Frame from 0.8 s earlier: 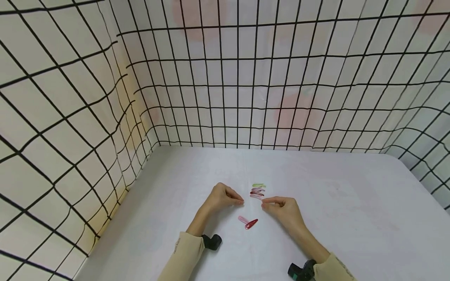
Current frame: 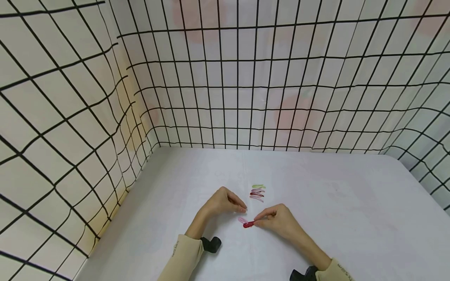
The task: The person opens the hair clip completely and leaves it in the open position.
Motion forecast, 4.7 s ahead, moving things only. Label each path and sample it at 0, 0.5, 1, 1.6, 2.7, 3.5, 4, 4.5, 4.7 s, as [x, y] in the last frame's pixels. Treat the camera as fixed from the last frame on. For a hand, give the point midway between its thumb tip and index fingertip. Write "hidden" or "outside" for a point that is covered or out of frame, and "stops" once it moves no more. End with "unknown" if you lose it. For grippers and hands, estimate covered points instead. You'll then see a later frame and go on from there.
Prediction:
red hair clip: [249, 224] [251, 216] [252, 211] [253, 205] [255, 204] [254, 208] [255, 208] [256, 203] [255, 202]
left hand: [248, 208] [249, 211] [249, 208] [253, 202] [253, 204] [253, 206] [253, 206] [255, 202] [255, 201]
right hand: [257, 222] [259, 218] [260, 215] [263, 210] [263, 205] [262, 209] [262, 208] [264, 204] [264, 203]

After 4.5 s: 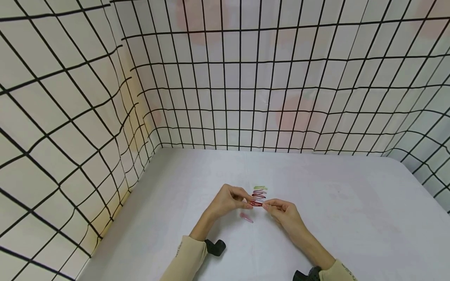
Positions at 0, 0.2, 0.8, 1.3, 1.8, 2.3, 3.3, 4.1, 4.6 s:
left hand: [256, 203] [256, 202] [255, 203] [255, 205] [254, 208] [254, 205] [254, 201] [244, 213] [244, 216]
right hand: [266, 205] [266, 204] [266, 204] [266, 207] [265, 210] [265, 209] [266, 206] [265, 208] [256, 217]

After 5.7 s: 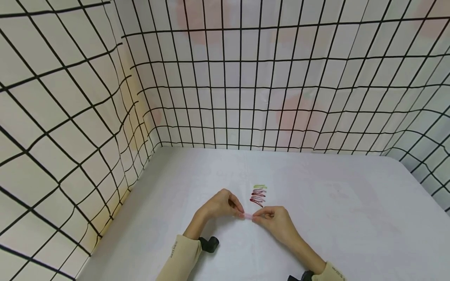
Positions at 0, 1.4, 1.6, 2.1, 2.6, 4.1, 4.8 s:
pink hair clip: [248, 216] [252, 207] stops
left hand: [246, 215] [252, 204] stops
right hand: [256, 218] [260, 210] [260, 209] [259, 210] [259, 212] [259, 207] [262, 204]

